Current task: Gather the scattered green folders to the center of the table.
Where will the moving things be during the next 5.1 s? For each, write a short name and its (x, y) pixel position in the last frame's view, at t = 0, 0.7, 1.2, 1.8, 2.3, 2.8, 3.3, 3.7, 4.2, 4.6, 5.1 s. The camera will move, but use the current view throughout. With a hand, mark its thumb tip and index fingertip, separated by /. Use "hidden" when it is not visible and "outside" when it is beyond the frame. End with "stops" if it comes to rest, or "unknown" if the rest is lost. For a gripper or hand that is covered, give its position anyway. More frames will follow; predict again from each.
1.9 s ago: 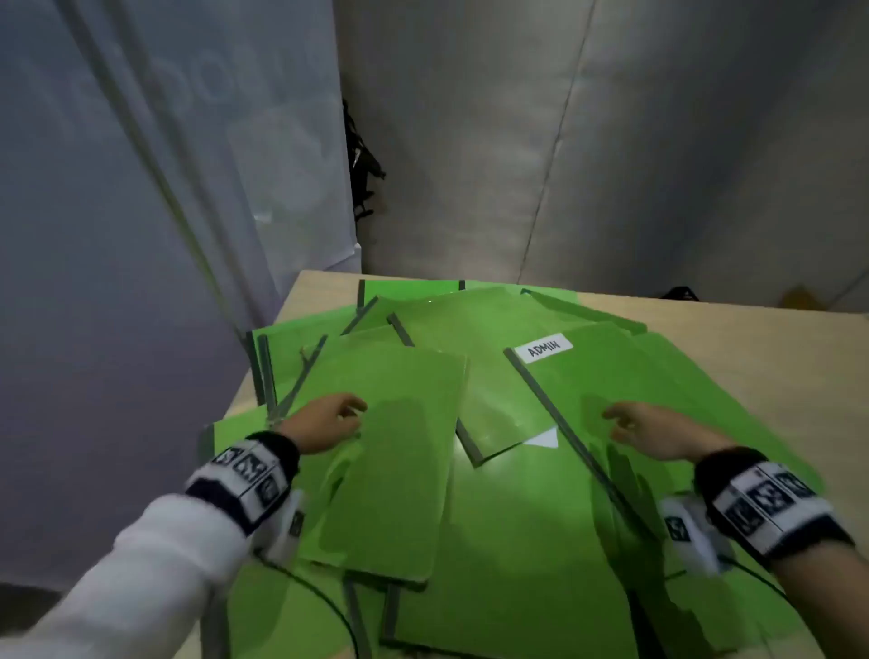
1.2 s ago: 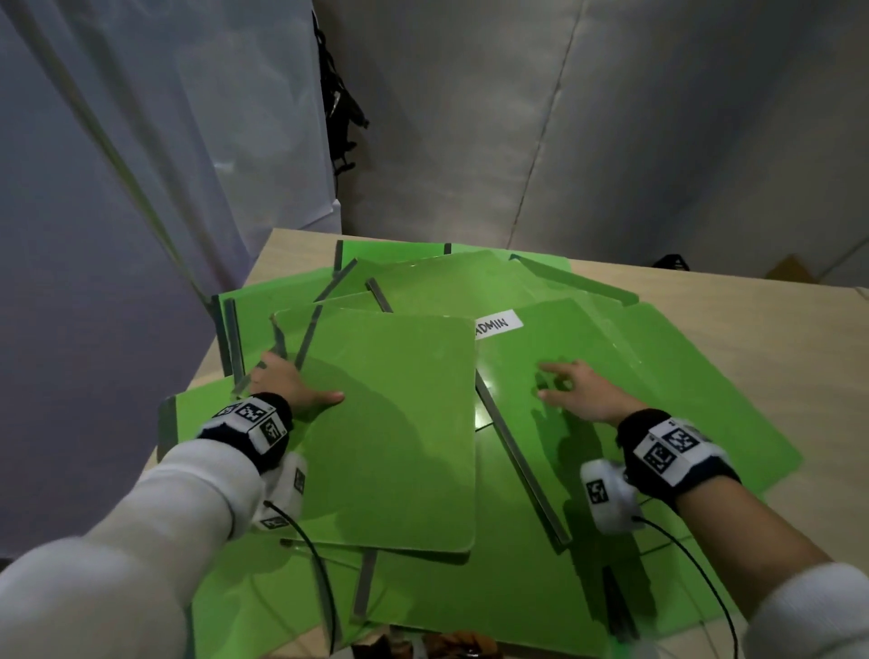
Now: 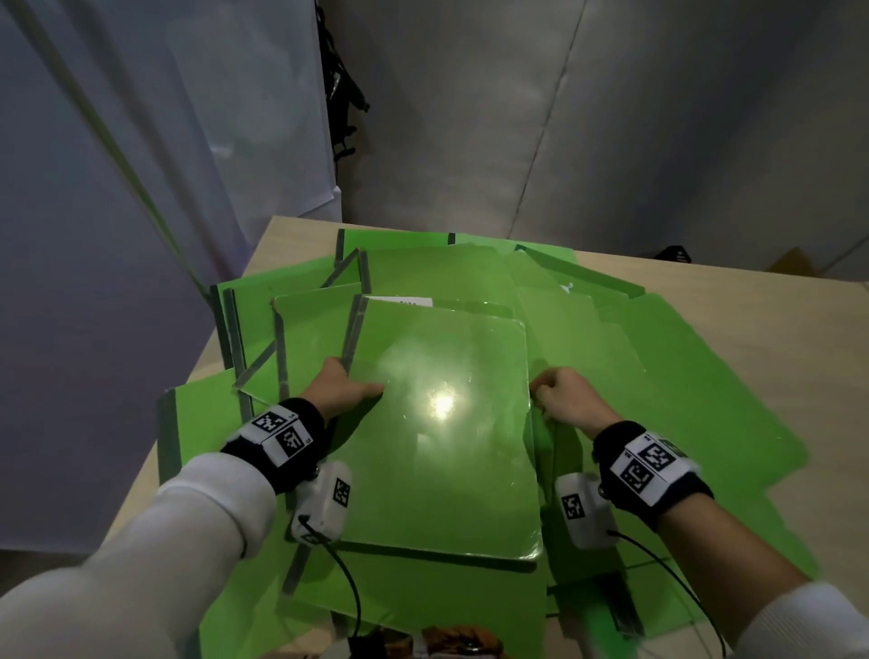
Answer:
stack of green folders: (437, 424) (425, 399) (456, 438) (446, 430) (433, 455) (421, 460) (419, 453) (426, 447) (431, 451) (443, 458) (445, 460)
green folder labeled ADMIN: (448, 308) (415, 282) (451, 309) (436, 302) (432, 316) (407, 315) (403, 314) (402, 305) (400, 310) (428, 315) (434, 312)
green folder with gray spine: (441, 276) (408, 256) (409, 273) (400, 261) (401, 270) (374, 265) (376, 266) (381, 262) (392, 273) (406, 275) (409, 264)
green folder with gray spine: (597, 360) (597, 360) (597, 360) (597, 360) (597, 360) (597, 360) (599, 449) (604, 431) (549, 386) (532, 387) hidden
left hand: (382, 386)/(345, 371) (366, 374)/(333, 355) (326, 355)/(294, 335) (314, 363)/(290, 326) (340, 356)/(316, 357) (341, 386)/(321, 354) (325, 390)/(303, 362) (342, 369)/(326, 353) (343, 371)/(337, 349) (375, 362)/(348, 361) (386, 370)/(356, 349)
right hand: (543, 391)/(533, 391) (559, 365)/(561, 375) (520, 374)/(546, 357) (514, 349)/(527, 369) (520, 372)/(531, 363) (581, 355)/(588, 341) (605, 396)/(654, 402) (635, 367)/(683, 354) (578, 354)/(592, 348) (534, 364)/(537, 357) (536, 368)/(537, 344)

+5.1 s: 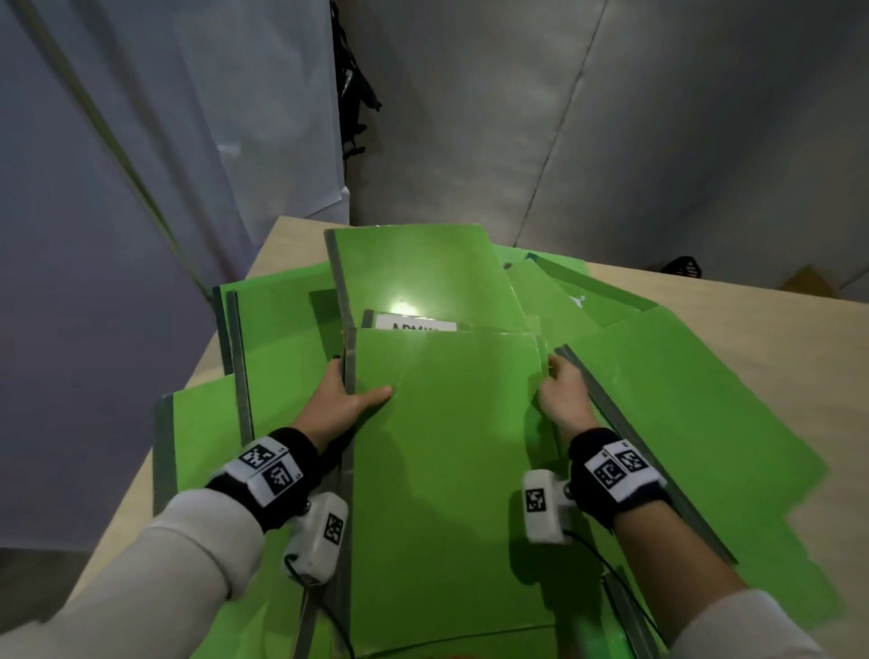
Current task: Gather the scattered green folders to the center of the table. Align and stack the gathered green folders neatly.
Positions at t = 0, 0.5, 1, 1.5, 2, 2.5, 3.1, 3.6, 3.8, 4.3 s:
stack of green folders: (448, 478) (452, 466) (442, 459) (436, 467) (438, 471) (432, 460) (477, 301) (489, 344) (490, 343) (488, 308)
green folder labeled ADMIN: (441, 325) (422, 319) (403, 315) (401, 323) (409, 321) (407, 303) (499, 99) hidden hidden hidden
green folder with gray spine: (418, 274) (402, 261) (382, 267) (385, 279) (386, 273) (379, 242) outside (498, 147) (512, 183) hidden
green folder with gray spine: (699, 428) (674, 404) (593, 396) (522, 370) hidden hidden hidden hidden hidden hidden
left hand: (390, 384)/(360, 360) (365, 392)/(364, 370) (352, 388)/(348, 365) (356, 391)/(346, 365) (364, 395)/(344, 362) (364, 388)/(299, 331) (380, 244)/(335, 187) (401, 223)/(250, 134) (405, 239)/(308, 136) (408, 317)/(381, 304)
right hand: (545, 386)/(546, 360) (585, 414)/(605, 383) (604, 386)/(654, 386) (547, 423)/(543, 411) (523, 414)/(533, 423) (499, 401)/(546, 376) (580, 274)/(628, 217) (585, 317)/(607, 242) (570, 321)/(603, 258) (567, 293)/(605, 273)

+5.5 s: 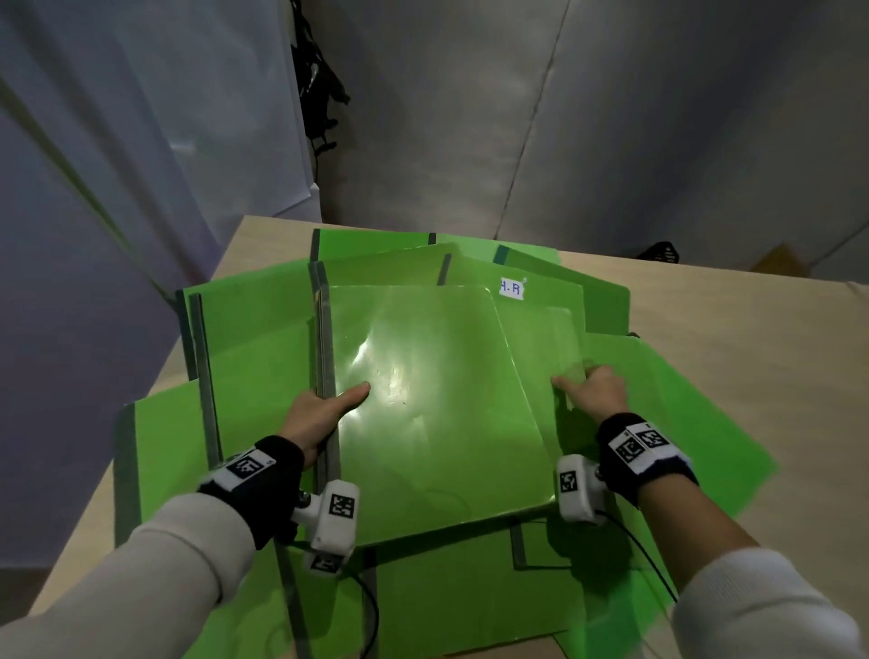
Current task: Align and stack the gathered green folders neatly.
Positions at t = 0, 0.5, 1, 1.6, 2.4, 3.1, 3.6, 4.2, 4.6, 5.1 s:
stack of green folders: (428, 408) (442, 402) (429, 428) (460, 467) (466, 470) (466, 468) (480, 455) (487, 450) (466, 454) (415, 474)
green folder labeled H.R: (536, 326) (528, 345) hidden hidden hidden hidden hidden hidden hidden hidden
green folder with gray spine: (638, 394) (638, 394) (597, 438) (576, 437) (578, 412) hidden hidden hidden hidden hidden
green folder with gray spine: (265, 360) (265, 360) (265, 360) (265, 360) (265, 360) (279, 375) (283, 373) (253, 303) (316, 408) (298, 459)
left hand: (378, 380)/(343, 391) (406, 364)/(360, 362) (365, 400)/(341, 381) (411, 418)/(373, 405) (389, 408)/(375, 399) (246, 406)/(201, 385) (223, 387)/(179, 395) (191, 329)/(158, 310) (311, 433)/(305, 404) (298, 416)/(244, 410)
right hand: (539, 382)/(583, 388) (528, 369)/(525, 387) (611, 421)/(680, 423) (574, 413)/(579, 418) (533, 410)/(552, 406) (541, 405)/(556, 398) (555, 392)/(596, 397) (571, 410)/(608, 407) (541, 390)/(556, 385) (489, 395)/(504, 386)

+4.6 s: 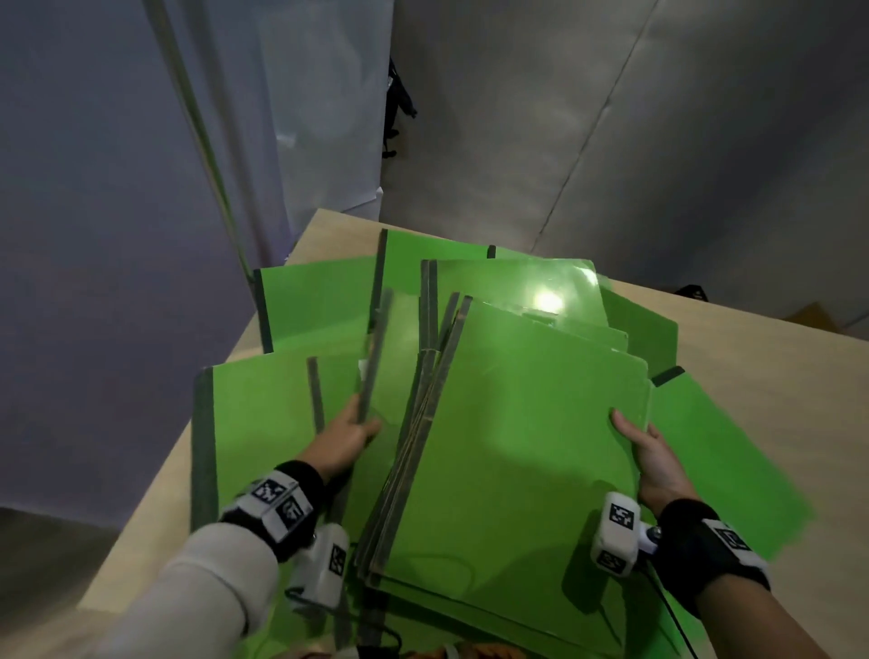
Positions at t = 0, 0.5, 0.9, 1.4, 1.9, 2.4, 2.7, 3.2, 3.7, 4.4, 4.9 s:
stack of green folders: (519, 459) (474, 470) (446, 452) (453, 452) (472, 455) (546, 298) (526, 351) (512, 344) (462, 394) (430, 452) (409, 452)
green folder with gray spine: (387, 394) (367, 443) hidden hidden hidden hidden hidden hidden hidden hidden hidden
light green folder with wide gray spine: (265, 448) (265, 448) (265, 448) (265, 448) (265, 448) (265, 448) (265, 448) (265, 448) (265, 448) (265, 448) (243, 516)
bright green folder with dark spine: (720, 469) (720, 469) (720, 469) (720, 469) (720, 469) (720, 469) (720, 469) (720, 469) (720, 469) (633, 457) (598, 467)
left hand: (381, 416)/(372, 390) (374, 399)/(315, 387) (419, 412)/(371, 411) (413, 410)/(349, 376) (415, 419)/(364, 367) (451, 306)/(398, 208) (483, 339)/(412, 230) (456, 374)/(408, 306) (423, 378)/(379, 359) (392, 415)/(374, 420) (291, 419)/(214, 402)
right hand: (605, 405)/(612, 404) (552, 404)/(560, 398) (512, 420)/(550, 404) (523, 435)/(558, 408) (537, 424)/(564, 406) (661, 333)/(695, 253) (651, 330)/(689, 242) (566, 367)/(614, 334) (619, 404)/(619, 398) (552, 457)/(531, 402) (457, 411)/(499, 410)

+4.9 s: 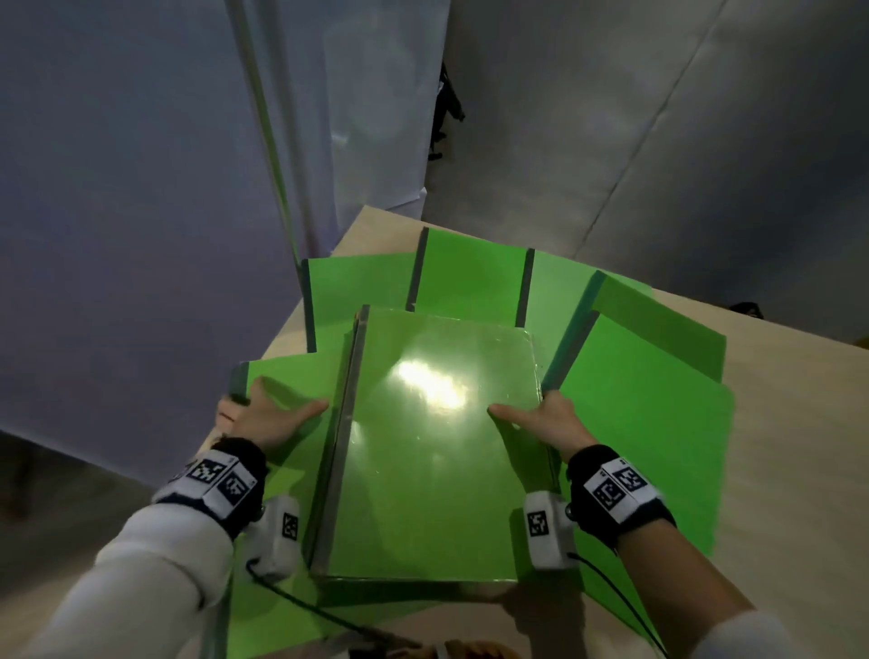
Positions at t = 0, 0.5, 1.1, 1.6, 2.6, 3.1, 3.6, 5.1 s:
stack of green folders: (434, 442) (412, 449) (397, 459) (359, 478) (500, 330) (514, 302) (613, 410) (502, 352)
light green folder with wide gray spine: (278, 482) (261, 484) (196, 510) (110, 537) hidden hidden hidden hidden
bright green folder with dark spine: (638, 442) (638, 442) (638, 442) (638, 442) (638, 442) (638, 442) (638, 442) (532, 451)
dark green folder with teal spine: (661, 323) (661, 323) (661, 323) (661, 323) (661, 323) (661, 323) (661, 323) (541, 231)
green folder with dark spine: (346, 292) (346, 292) (346, 292) (346, 292) (346, 292) (346, 292) (346, 292) (405, 344)
bright green folder with dark spine: (470, 279) (470, 279) (470, 279) (470, 279) (470, 279) (470, 279) (470, 279) (456, 228)
left hand: (327, 399)/(259, 378) (278, 406)/(234, 401) (288, 397)/(252, 411) (302, 420)/(283, 417) (425, 344)/(406, 274) (469, 298)/(415, 276) (531, 388)/(515, 362) (417, 305)/(381, 311)
right hand: (483, 405)/(525, 410) (461, 417)/(504, 412) (438, 416)/(485, 413) (407, 435)/(458, 415) (545, 376)/(627, 326) (563, 348)/(602, 321) (653, 436)/(681, 451) (545, 358)/(598, 355)

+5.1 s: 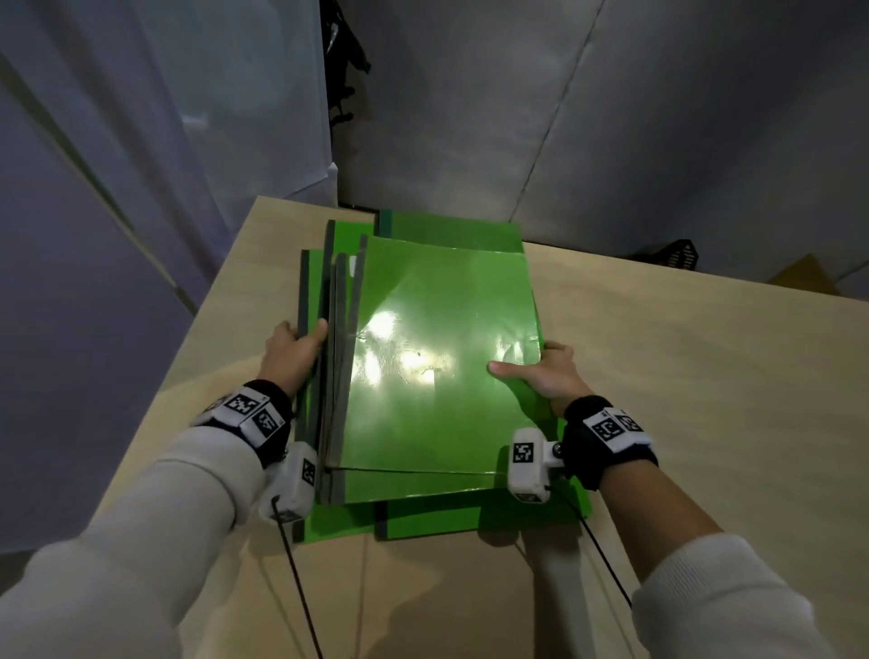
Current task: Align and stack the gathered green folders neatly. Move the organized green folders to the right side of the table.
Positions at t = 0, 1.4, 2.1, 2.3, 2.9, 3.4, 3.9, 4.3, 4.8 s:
stack of green folders: (437, 360) (472, 419) (504, 304) (490, 320) (503, 370) (498, 378) (492, 365) (480, 348) (501, 299)
bright green folder with dark spine: (468, 510) outside hidden hidden hidden hidden hidden hidden hidden
dark green folder with teal spine: (452, 234) (476, 201) outside outside hidden hidden hidden hidden hidden
left hand: (331, 322)/(293, 329) (421, 429)/(350, 318) (432, 335)/(349, 206) (417, 320)/(359, 207) (424, 82)/outside (373, 23)/outside outside/(410, 66) (384, 349)/(363, 250) (417, 298)/(386, 226)
right hand: (482, 364)/(541, 344) (531, 429)/(541, 378) (563, 374)/(626, 299) (560, 365)/(633, 279) outside (797, 140)/outside (757, 184)/(776, 125) (567, 355)/(590, 313) (581, 332)/(618, 285)

